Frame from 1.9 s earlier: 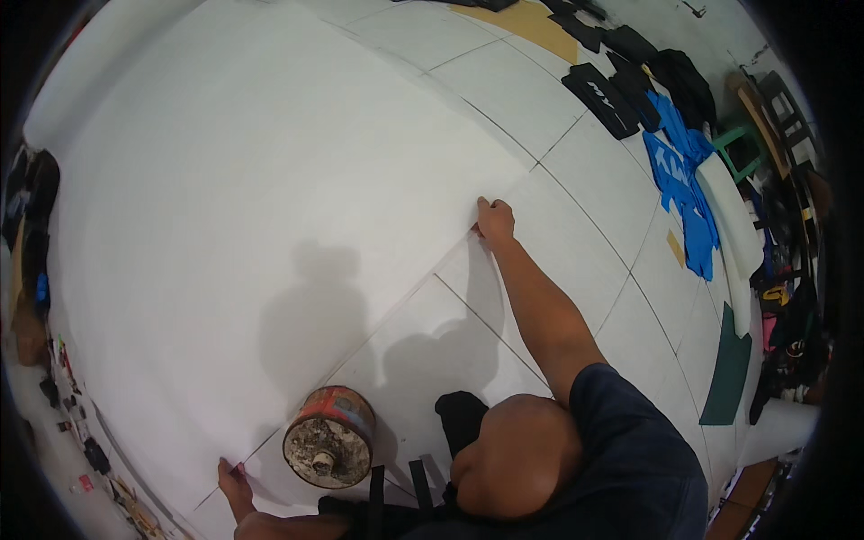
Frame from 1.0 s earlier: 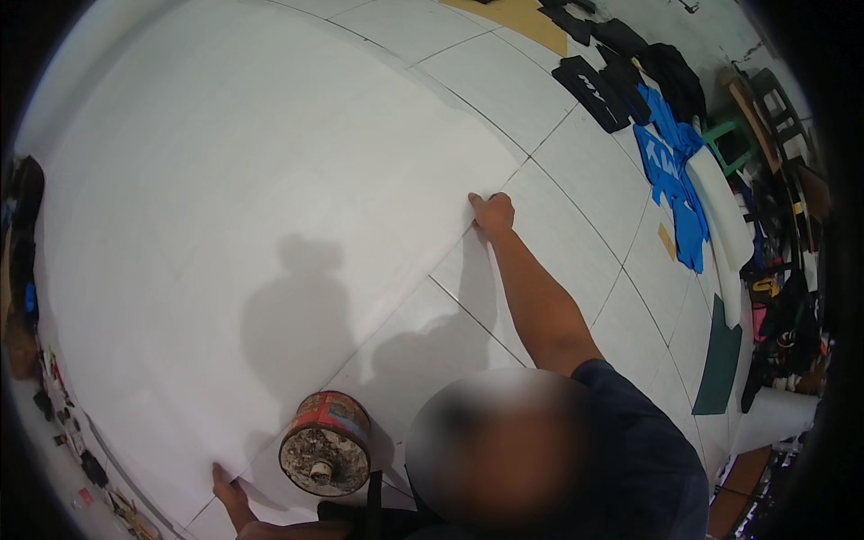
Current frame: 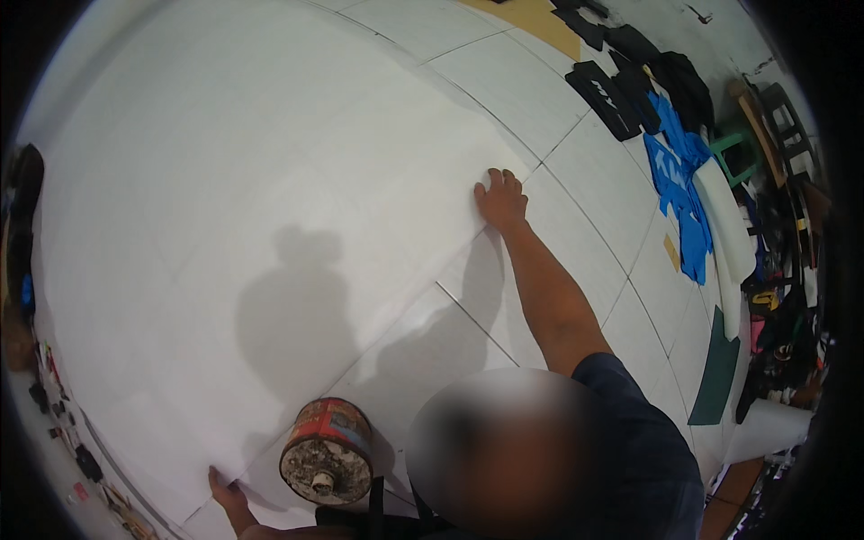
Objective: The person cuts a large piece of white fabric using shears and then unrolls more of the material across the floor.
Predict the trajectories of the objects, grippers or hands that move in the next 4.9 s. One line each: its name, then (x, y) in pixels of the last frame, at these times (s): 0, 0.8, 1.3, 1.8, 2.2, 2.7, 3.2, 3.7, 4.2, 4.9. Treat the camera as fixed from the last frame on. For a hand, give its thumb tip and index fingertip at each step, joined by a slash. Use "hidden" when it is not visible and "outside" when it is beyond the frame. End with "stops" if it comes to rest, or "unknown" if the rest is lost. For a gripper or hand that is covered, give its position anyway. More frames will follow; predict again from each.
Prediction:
large white fabric sheet: (250, 202) (218, 276) (192, 306) (140, 305) (140, 324) stops
left hand: (208, 468)/(213, 461) (215, 466)/(220, 465) (213, 467)/(217, 465) (172, 506)/(170, 502) (173, 501)/(170, 514) (182, 502)/(189, 508) (186, 493)/(195, 505) (178, 492)/(190, 503) (159, 498)/(159, 504) (182, 501)/(191, 504)
right hand: (477, 187)/(493, 171) (361, 328)/(354, 288) (362, 312)/(354, 272) (373, 302)/(367, 256) (377, 294)/(371, 247) (378, 291)/(372, 247) (381, 289)/(372, 249) (381, 290)/(373, 248) (383, 288)/(373, 247) (383, 283)/(374, 247)

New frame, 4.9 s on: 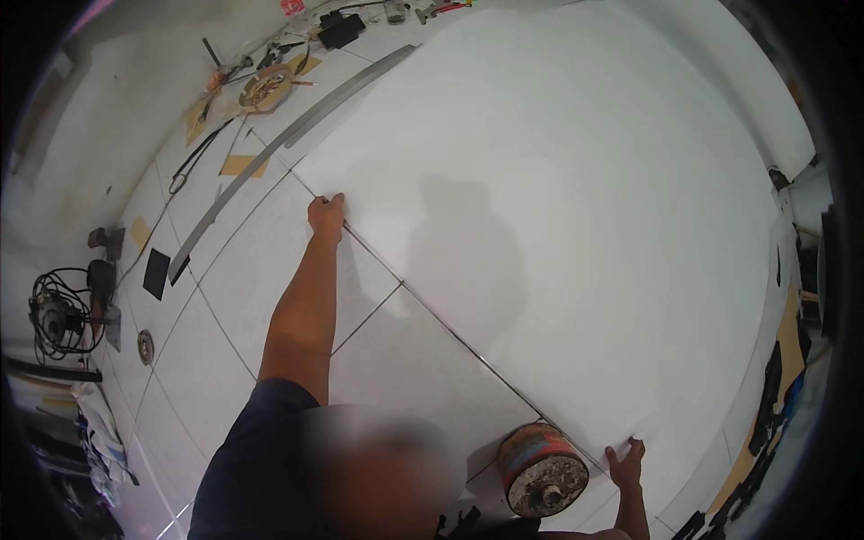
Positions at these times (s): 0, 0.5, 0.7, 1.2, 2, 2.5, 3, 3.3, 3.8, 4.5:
large white fabric sheet: (567, 196) (558, 190) (570, 199) (641, 298) (691, 286) (670, 254) (668, 253) (669, 265) (617, 179) (617, 179)
worn red tin can: (543, 468) (543, 468) (543, 468) (543, 468) (543, 468) (541, 473) (605, 423) (601, 398) (588, 401) (588, 401)
left hand: (342, 192)/(337, 204) (346, 199)/(309, 203) (348, 195)/(312, 191) (487, 370)/(515, 340) (477, 359)/(499, 324) (486, 369)/(508, 335) (491, 370)/(512, 338) (475, 376)/(497, 337) outside unknown
right hand: (610, 452)/(633, 441) (608, 455)/(631, 443) (607, 459)/(633, 444) (599, 448)/(624, 437) (618, 449)/(636, 440) (525, 499)/(544, 486) (604, 435)/(620, 432) (596, 414)/(611, 397) outside unknown

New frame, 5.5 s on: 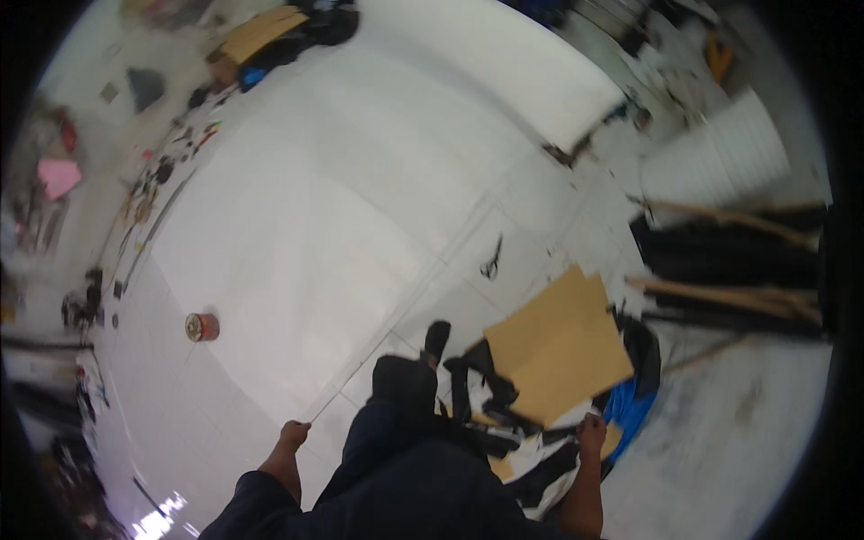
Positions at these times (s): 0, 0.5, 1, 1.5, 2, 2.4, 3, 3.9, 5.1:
large white fabric sheet: (344, 202) (344, 202) (344, 202) (377, 228) (370, 237) (352, 252) (382, 234) (376, 232) (373, 230)
left hand: (313, 419)/(308, 427) (431, 302)/(423, 299) (552, 368)/(553, 371) (372, 331)/(375, 337) (367, 341)/(371, 343) (370, 336)/(366, 343) (354, 338)/(357, 338) (359, 338)/(360, 337) (366, 334)/(368, 337)
right hand: (584, 418)/(583, 418) (533, 316)/(530, 306) (578, 311)/(585, 314) (467, 225)/(475, 231) (463, 218)/(465, 220) (463, 214)/(464, 217) (439, 189)/(438, 190) (463, 219)/(463, 222) (434, 251)/(436, 257)

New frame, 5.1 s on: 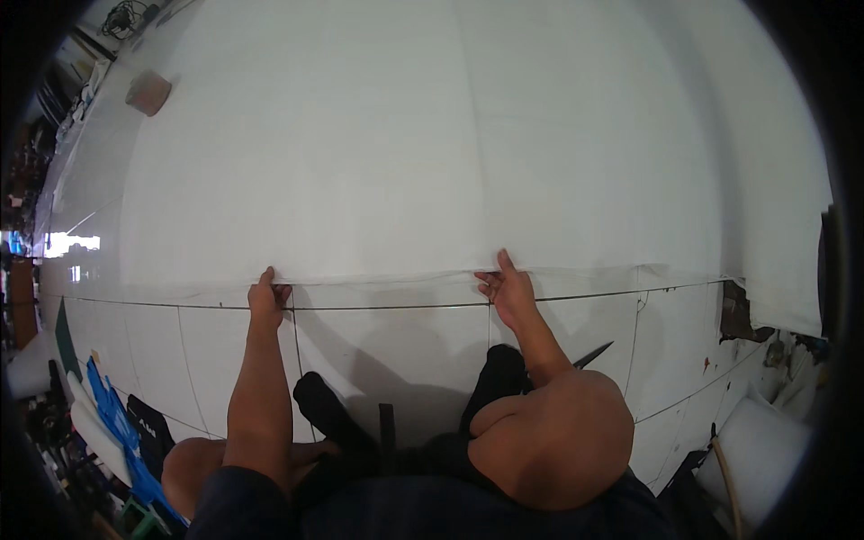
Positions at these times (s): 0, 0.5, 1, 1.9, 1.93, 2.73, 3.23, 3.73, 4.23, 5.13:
large white fabric sheet: (432, 121) (429, 120) (427, 125) (434, 115) (435, 120) (355, 103) (395, 87) (390, 88) (397, 84) (458, 123)
black shears: (587, 359) (587, 359) (587, 359) (587, 359) (587, 359) (587, 359) (587, 359) (587, 359) (587, 359) (537, 325)
left hand: (270, 267)/(274, 273) (268, 270)/(273, 275) (273, 274)/(271, 281) (276, 268)/(272, 276) (276, 268)/(272, 275) (276, 265)/(265, 282) (274, 280)/(257, 290) (367, 257)/(334, 231) (428, 267)/(422, 235) (466, 279)/(470, 259)
right hand: (494, 255)/(486, 265) (488, 256)/(481, 261) (484, 269)/(489, 266) (483, 272)/(486, 267) (484, 271)/(488, 267) (478, 276)/(478, 270) (500, 282)/(497, 270) (524, 268)/(533, 243) (519, 377)/(527, 374) (500, 434)/(499, 437)

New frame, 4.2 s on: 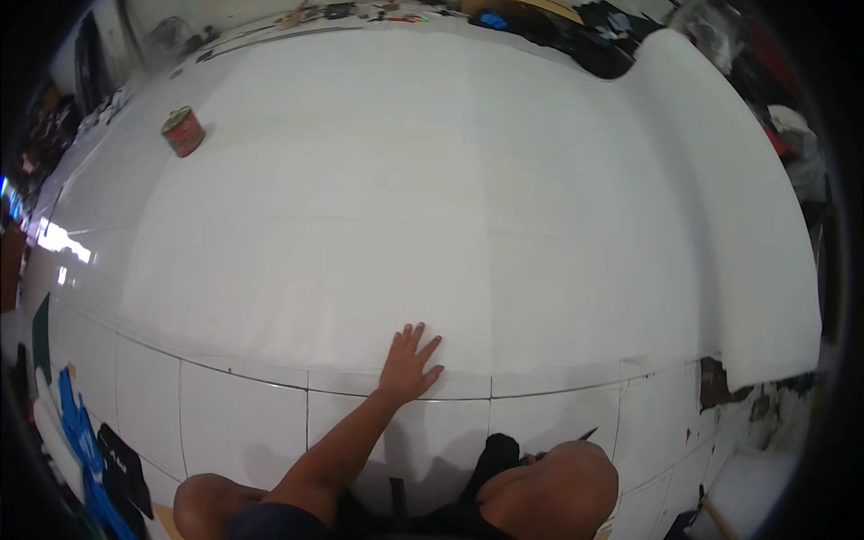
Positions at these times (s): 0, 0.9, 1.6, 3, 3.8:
large white fabric sheet: (425, 196) (473, 238) (476, 237) (462, 215) (457, 215)
black shears: (574, 441) (584, 383) (567, 368) (524, 338) (513, 301)
left hand: (436, 363)/(433, 335) (468, 375)/(473, 359) (476, 375)/(477, 360) (467, 396)/(473, 373) (465, 406)/(476, 371)
right hand: (511, 462)/(517, 460) (497, 508)/(495, 512) (480, 430)/(481, 440) (480, 368)/(481, 387) (478, 319)/(478, 343)

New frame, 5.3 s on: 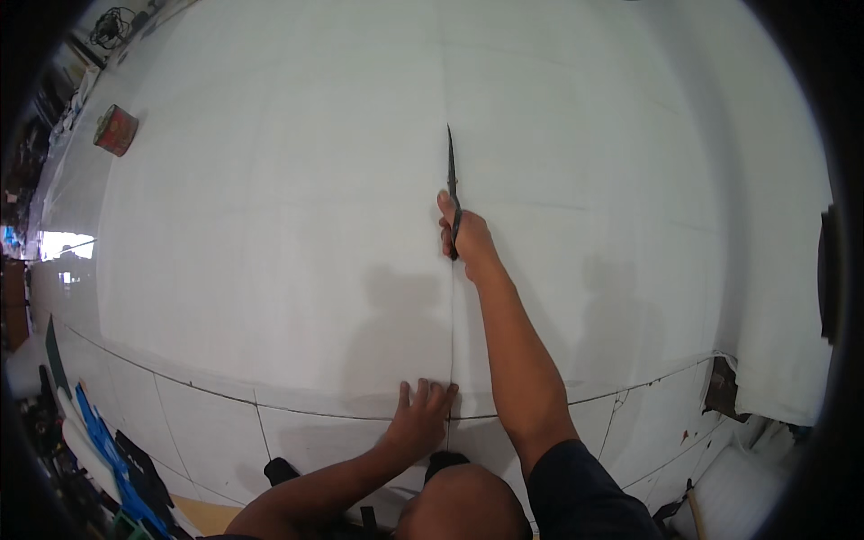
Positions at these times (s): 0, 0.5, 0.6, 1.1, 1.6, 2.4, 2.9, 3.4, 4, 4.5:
large white fabric sheet: (405, 182) (406, 185) (407, 183) (414, 183) (421, 137) (421, 90) (422, 89) (418, 84) (426, 40) (423, 32)
black shears: (454, 190) (457, 136) (453, 127) (452, 106) (448, 107) (450, 85) (449, 52) (445, 27) (449, 17) (443, 12)
left hand: (439, 421)/(451, 386) (440, 422)/(453, 388) (440, 421)/(454, 387) (441, 427)/(455, 390) (427, 148)/(401, 120) (431, 183)/(403, 153) (432, 190)/(406, 162) (432, 194)/(404, 166) (410, 48)/(390, 38) unknown
right hand: (440, 192)/(444, 230) (443, 130)/(447, 165) (440, 121)/(447, 158) (436, 100)/(443, 128) (437, 105)/(438, 137) (440, 92)/(446, 119) (440, 57)/(446, 82) (436, 27)/(443, 54) (439, 16)/(445, 40) (434, 11)/(436, 36)

